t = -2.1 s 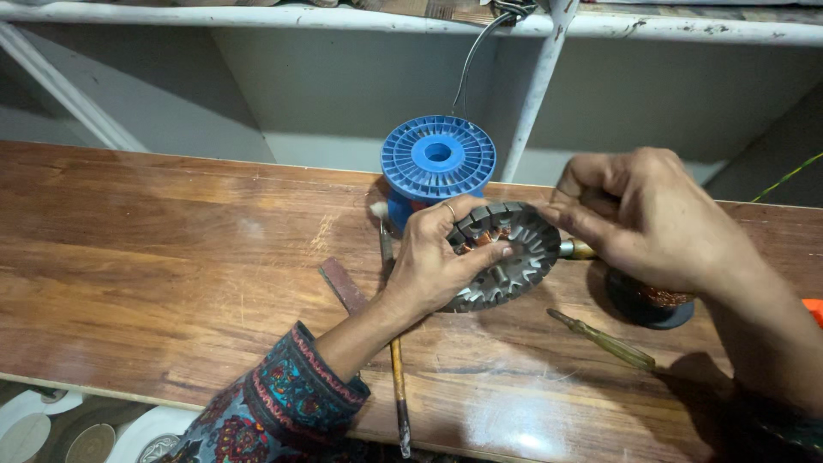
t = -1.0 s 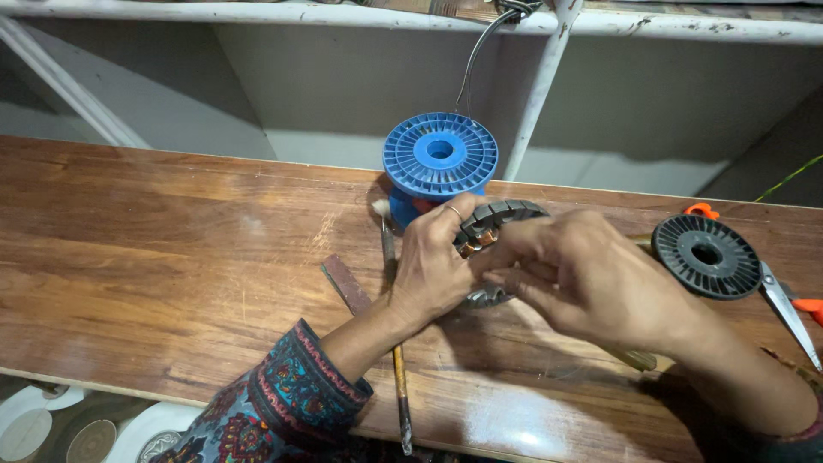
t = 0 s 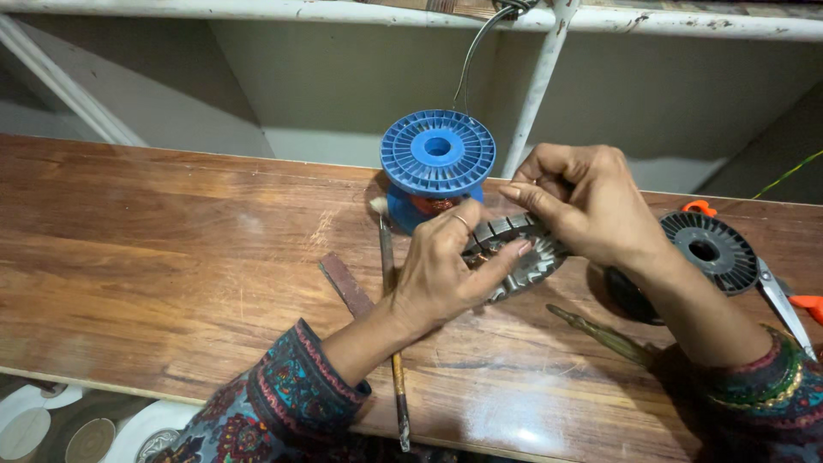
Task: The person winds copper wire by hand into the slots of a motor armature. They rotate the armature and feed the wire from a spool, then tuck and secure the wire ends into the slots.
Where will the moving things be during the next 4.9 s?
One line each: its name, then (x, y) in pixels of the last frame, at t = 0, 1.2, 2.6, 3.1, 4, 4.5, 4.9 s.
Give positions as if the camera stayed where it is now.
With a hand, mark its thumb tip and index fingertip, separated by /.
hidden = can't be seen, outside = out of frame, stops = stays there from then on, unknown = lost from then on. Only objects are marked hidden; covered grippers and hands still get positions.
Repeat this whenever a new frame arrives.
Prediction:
round slotted metal motor armature: (511, 256) (494, 252) (510, 258) (499, 254) (494, 251) stops
left hand: (523, 247)/(501, 221) (505, 242)/(497, 216) (525, 248)/(496, 217) (511, 243)/(491, 218) (501, 238)/(494, 210) (511, 255)/(489, 212) (503, 238)/(490, 207)
right hand: (518, 193)/(529, 198) (540, 251)/(539, 249) (518, 194)/(530, 200) (531, 189)/(545, 196) (545, 255)/(527, 250) (518, 288)/(499, 274) (518, 261)/(508, 257)

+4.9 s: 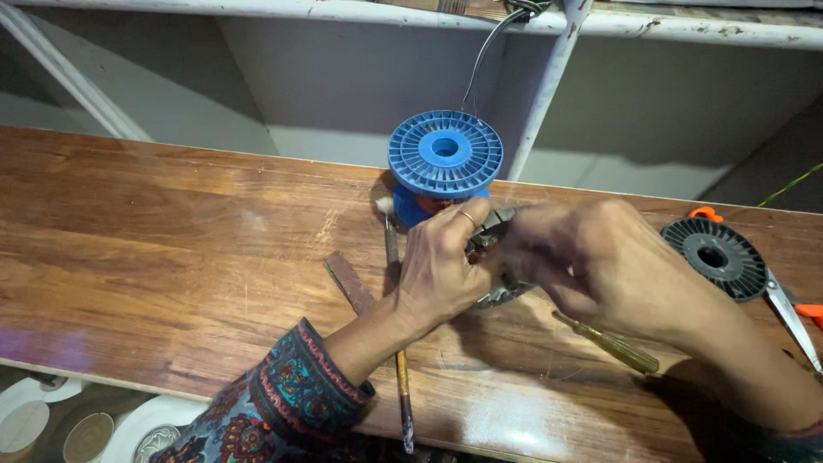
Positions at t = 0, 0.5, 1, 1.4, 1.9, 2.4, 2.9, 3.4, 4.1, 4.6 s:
round slotted metal motor armature: (495, 253) (514, 259) (520, 262) (511, 256) (495, 252) (499, 249) (512, 260) (522, 261) (516, 258) (515, 258)
left hand: (508, 241)/(496, 209) (524, 250)/(508, 230) (541, 267)/(524, 226) (525, 255)/(496, 232) (507, 249)/(489, 218) (524, 254)/(490, 213) (521, 247)/(507, 231) (537, 259)/(517, 220) (526, 257)/(502, 236) (521, 254)/(508, 224)
right hand: (523, 263)/(513, 259) (518, 211)/(529, 208) (534, 194)/(541, 199) (546, 201)/(553, 208) (538, 271)/(521, 271) (512, 292)/(495, 283) (518, 215)/(525, 214) (528, 210)/(534, 221) (549, 213)/(558, 219) (557, 233)/(558, 226)

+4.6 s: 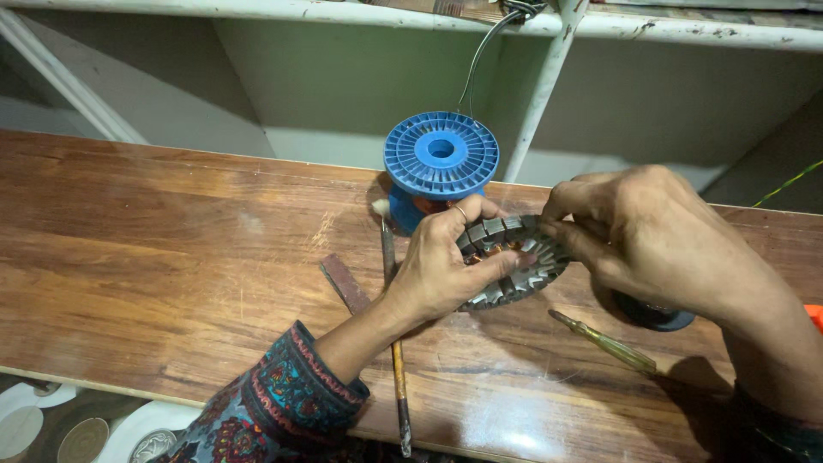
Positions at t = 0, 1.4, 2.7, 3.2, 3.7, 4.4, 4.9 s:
round slotted metal motor armature: (512, 260) (508, 260) (510, 260) (495, 254) (496, 251) (505, 251) (503, 247)
thin copper wire strand: hidden hidden hidden hidden hidden (606, 230) (640, 124)
left hand: (518, 256)/(505, 226) (510, 246)/(491, 233) (514, 261)/(497, 231) (500, 250)/(490, 218) (512, 247)/(493, 190) (509, 221)/(495, 188) (507, 215)/(493, 192)
right hand: (553, 235)/(555, 228) (531, 242)/(525, 230) (548, 229)/(559, 229) (551, 260)/(568, 263) (518, 291)/(504, 271) (680, 254)/(670, 241) (675, 123)/(674, 120)

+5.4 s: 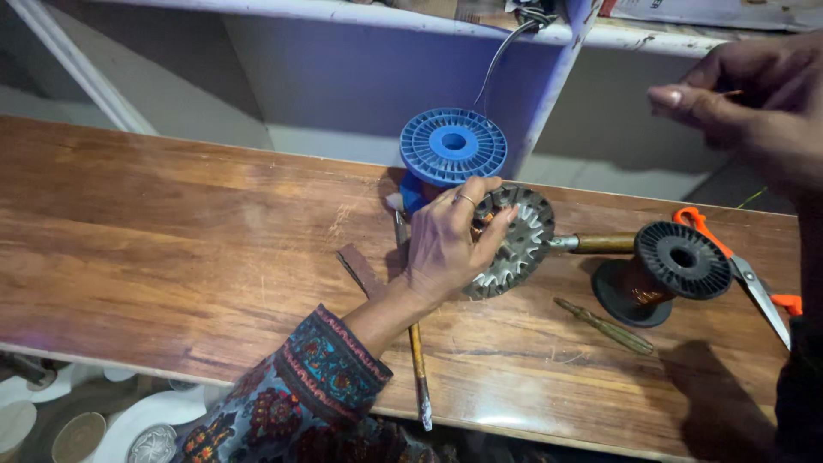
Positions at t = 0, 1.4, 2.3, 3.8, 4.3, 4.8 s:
round slotted metal motor armature: (505, 242) (492, 239) (492, 239) (492, 239) (485, 240) (485, 241)
thin copper wire strand: (714, 95) (652, 197) hidden hidden hidden hidden
left hand: (511, 207)/(497, 183) (546, 372)/(536, 277) (500, 416)/(491, 413) unknown
right hand: (681, 110)/(692, 116) (634, 121)/(624, 166) (683, 216)/(706, 213) (657, 279)/(626, 260) (484, 255)/(522, 230) (518, 238)/(512, 236)

